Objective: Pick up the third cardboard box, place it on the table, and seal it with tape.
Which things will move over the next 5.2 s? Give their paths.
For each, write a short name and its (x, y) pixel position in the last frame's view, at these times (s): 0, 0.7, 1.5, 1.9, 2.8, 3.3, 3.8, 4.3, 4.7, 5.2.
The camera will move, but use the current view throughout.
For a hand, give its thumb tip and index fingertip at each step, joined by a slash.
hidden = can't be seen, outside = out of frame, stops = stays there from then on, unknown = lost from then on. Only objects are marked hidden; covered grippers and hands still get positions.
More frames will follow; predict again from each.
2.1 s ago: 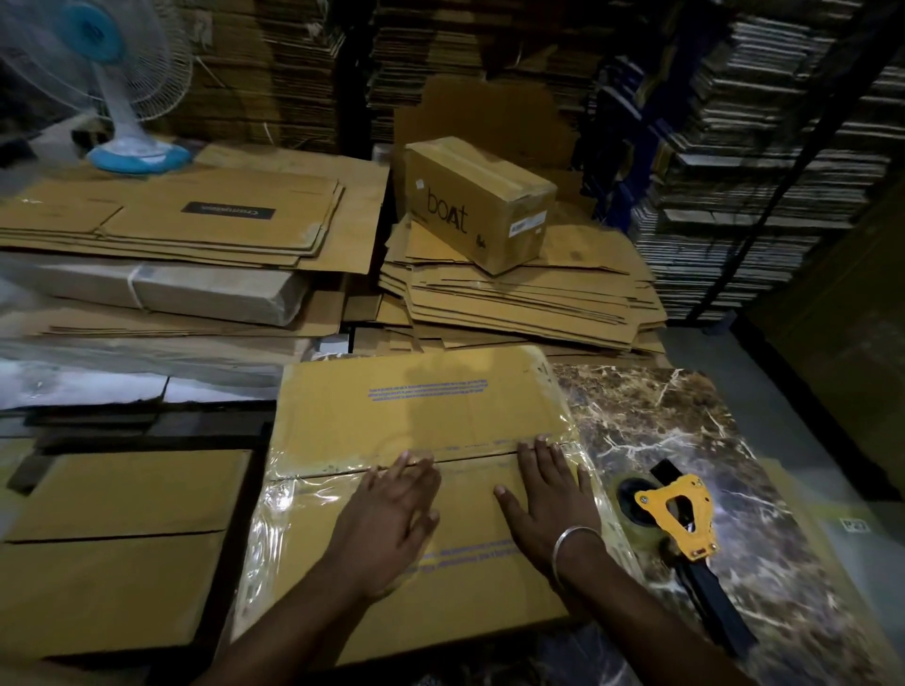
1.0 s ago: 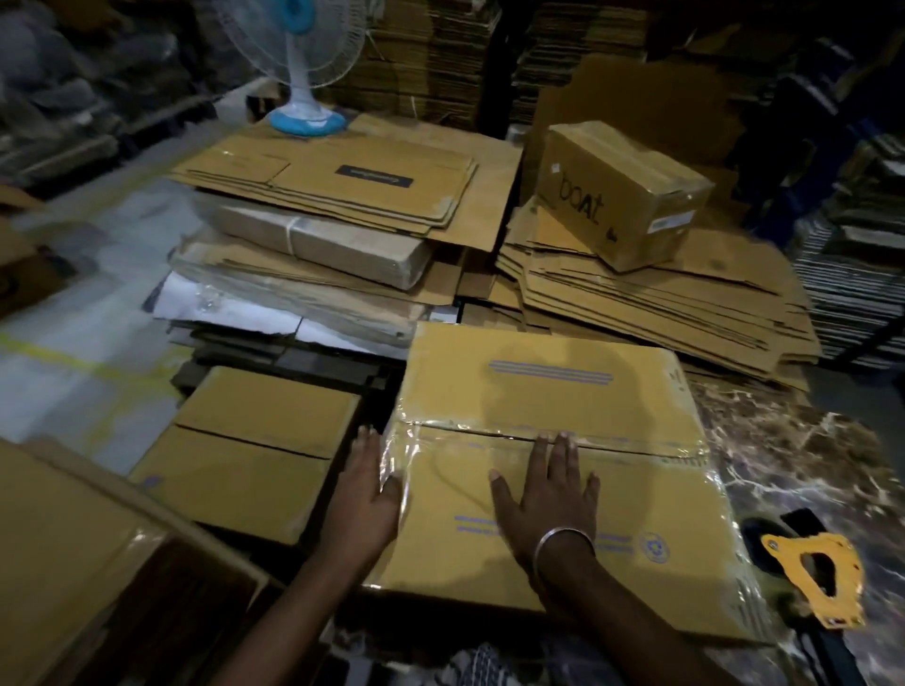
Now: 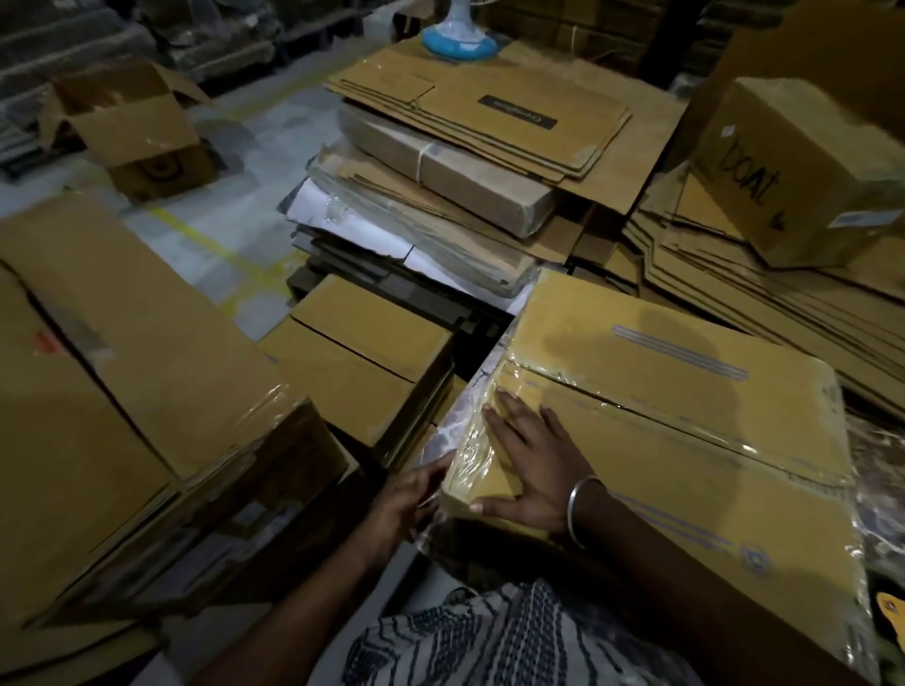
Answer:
wide yellow cardboard box with blue print: (665, 446) (666, 445) (659, 443) (663, 436) (655, 434) (657, 434) (658, 436) (652, 436) (632, 428) (636, 406)
left hand: (443, 465)/(457, 451) (452, 433)/(454, 411) (495, 352)/(503, 370) (546, 349)/(539, 326) (542, 274)/(543, 293) (550, 272)/(545, 264) (549, 268)/(546, 268) (553, 281)/(559, 256) (559, 290)/(541, 281) (497, 359)/(467, 366)
right hand: (472, 503)/(489, 403) (480, 460)/(504, 391) (523, 410)/(554, 364) (533, 390)/(577, 344) (531, 390)/(576, 343) (532, 391)/(577, 342) (533, 388)/(575, 343) (576, 426)/(597, 403) (608, 456)/(649, 435) (687, 415)/(702, 380)

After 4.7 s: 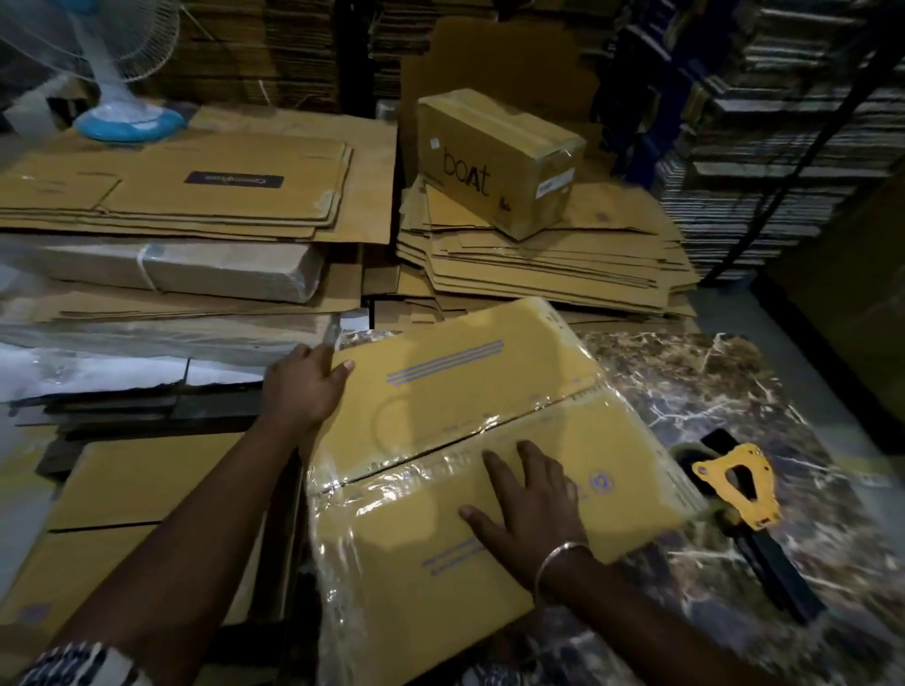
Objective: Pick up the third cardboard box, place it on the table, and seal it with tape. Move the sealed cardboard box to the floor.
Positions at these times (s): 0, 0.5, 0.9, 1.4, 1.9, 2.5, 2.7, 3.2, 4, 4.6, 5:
wide yellow cardboard box with blue print: (474, 460) (466, 439) (479, 443) (480, 444) (485, 443) (616, 383) (775, 379) outside outside (895, 515) (884, 520)
left hand: (347, 362)/(327, 358) (313, 473)/(285, 499) (307, 505)/(333, 493) (302, 460)/(342, 483) (392, 415)/(371, 411) (524, 341)/(479, 349) (674, 332)/(596, 339) outside outside (863, 540)/(816, 514) (853, 552)/(803, 521)
right hand: (464, 508)/(490, 458) (508, 423)/(506, 381) (541, 434)/(545, 403) (559, 434)/(569, 422) (581, 425)/(611, 462) (745, 350)/(757, 379) outside outside outside outside outside

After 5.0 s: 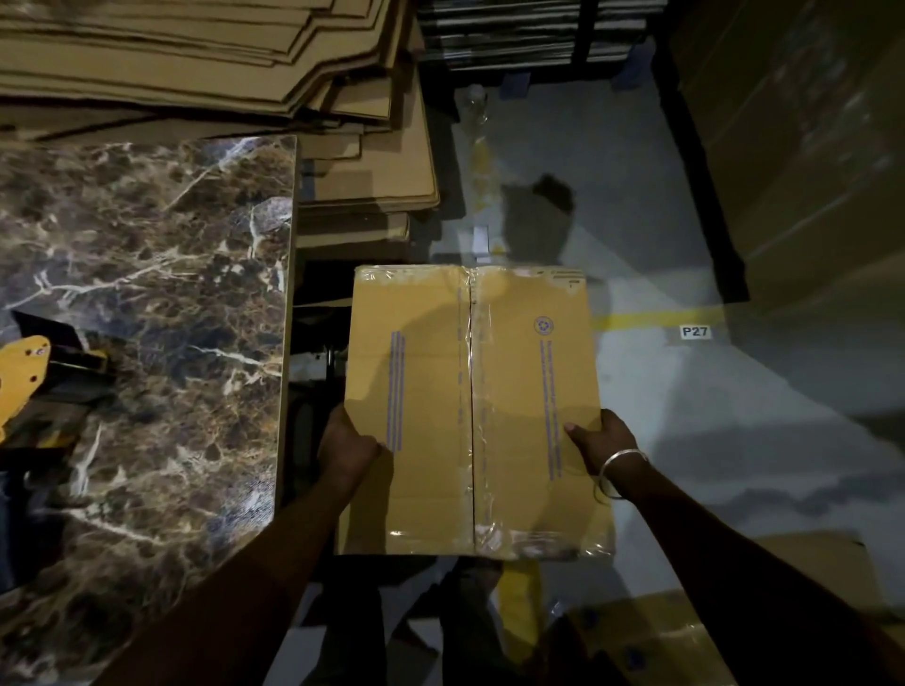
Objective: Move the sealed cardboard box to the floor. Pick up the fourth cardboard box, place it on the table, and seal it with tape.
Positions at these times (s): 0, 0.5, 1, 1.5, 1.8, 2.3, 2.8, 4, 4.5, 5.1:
wide yellow cardboard box with blue print: (472, 407) (469, 414) outside stops
left hand: (386, 452)/(356, 413) (400, 443)/(379, 416) (206, 435)/(202, 390) outside outside unknown
right hand: (564, 426)/(580, 425) (553, 437)/(597, 414) (283, 389)/(283, 385) outside outside outside outside unknown

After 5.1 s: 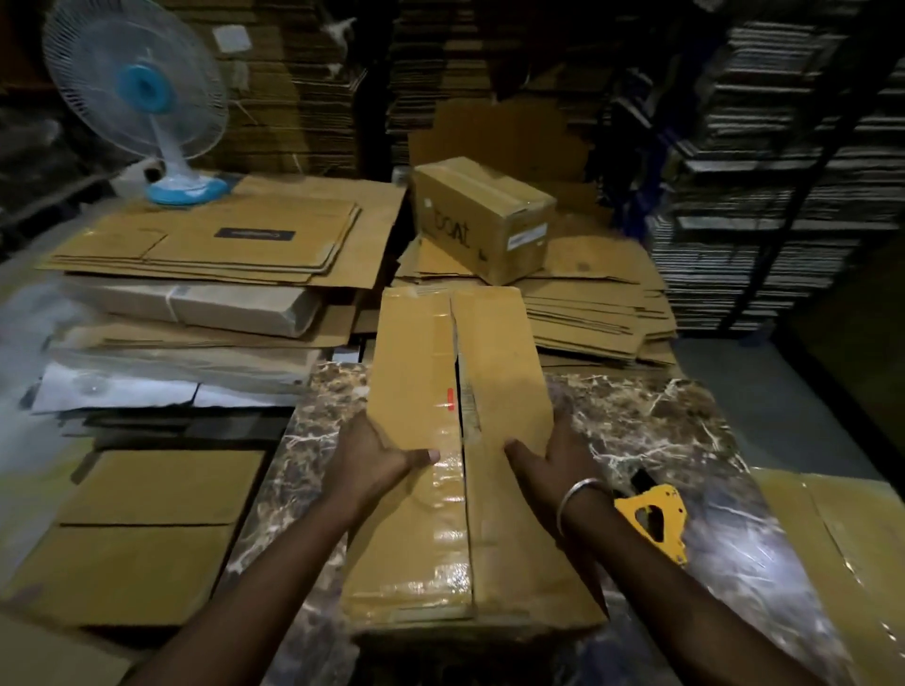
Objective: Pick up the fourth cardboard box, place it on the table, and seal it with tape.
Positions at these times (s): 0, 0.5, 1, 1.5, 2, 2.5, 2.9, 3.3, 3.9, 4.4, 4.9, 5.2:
long brown cardboard box with red mark: (460, 460) (488, 463) (470, 476) (449, 473) (449, 474) (466, 473) (480, 460) stops
yellow and black tape dispenser: (653, 523) (653, 523) (618, 508) (640, 528) (629, 483) (595, 337) (525, 332) (517, 330) (513, 315) (510, 313) (496, 339) (496, 331)
left hand: (447, 453)/(394, 413) (441, 440)/(378, 379) (481, 404)/(471, 365) (493, 415)/(481, 375) (494, 419)/(482, 378) (495, 427)/(483, 385) (445, 347)/(464, 373) (442, 316)/(473, 361) (467, 331)/(476, 346) (462, 335)/(464, 340) (439, 332)/(437, 336) (449, 308)/(452, 309)
right hand: (507, 435)/(546, 409) (494, 419)/(528, 391) (617, 466)/(631, 474) (616, 547)/(666, 565) (612, 512)/(632, 521) (599, 344)/(579, 377) (541, 337)/(504, 376) (522, 338)/(480, 367) (507, 320)/(477, 350) (506, 321)/(478, 356) (500, 344)/(471, 377) (493, 336)/(469, 368)

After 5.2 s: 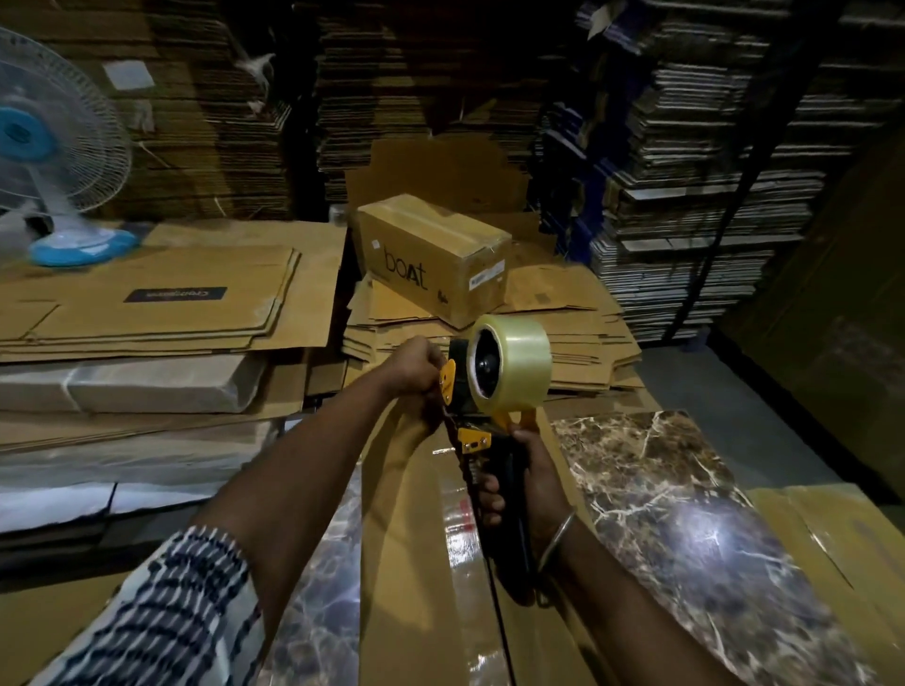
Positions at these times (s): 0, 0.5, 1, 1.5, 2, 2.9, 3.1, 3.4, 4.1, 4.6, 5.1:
long brown cardboard box with red mark: (464, 516) (464, 516) (474, 523) (479, 524) (483, 535) (485, 532) (491, 534) (486, 531) (487, 498) (482, 494) (477, 451)
yellow and black tape dispenser: (495, 407) (470, 367) (457, 368) (456, 369) (469, 422) (469, 405) (478, 444) (484, 461) (490, 441) (509, 479) (499, 425)
left hand: (434, 381)/(441, 385) (439, 342)/(444, 343) (438, 352)/(441, 352) (429, 355)/(430, 363) (436, 359)/(422, 369) (442, 383)/(453, 361) (449, 385)/(462, 364) (460, 399)/(468, 370) (458, 397)/(470, 376) (467, 436)/(488, 410) (466, 398)/(476, 374)
right hand: (506, 428)/(484, 472) (477, 376)/(454, 408) (463, 378)/(439, 409) (468, 372)/(444, 420) (485, 427)/(461, 490) (485, 406)/(464, 464) (497, 451)/(484, 521) (512, 464)/(484, 548) (516, 442)/(504, 521) (538, 484)/(520, 566) (523, 421)/(515, 496)

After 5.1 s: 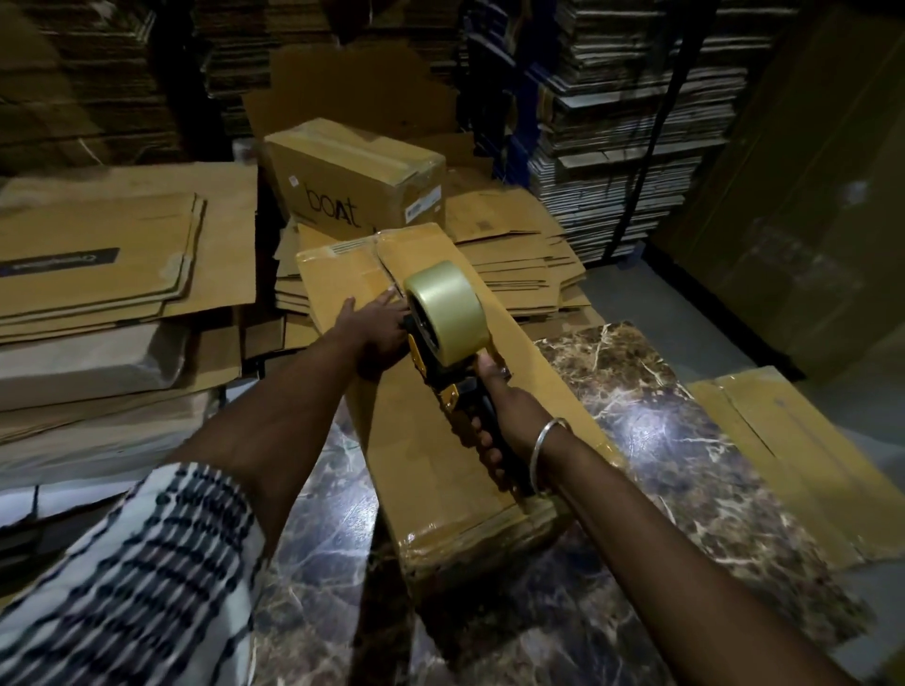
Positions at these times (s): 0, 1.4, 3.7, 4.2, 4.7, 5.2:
long brown cardboard box with red mark: (436, 389) (423, 369) (431, 353) stops
yellow and black tape dispenser: (452, 354) (517, 441) hidden hidden (577, 520) (639, 502)
left hand: (415, 334)/(423, 308) (452, 345)/(459, 317) (527, 444)/(545, 426) (530, 447)/(551, 426) (519, 442)/(542, 441) (531, 450)/(540, 428)
right hand: (477, 346)/(477, 423) (557, 447)/(525, 518) unknown

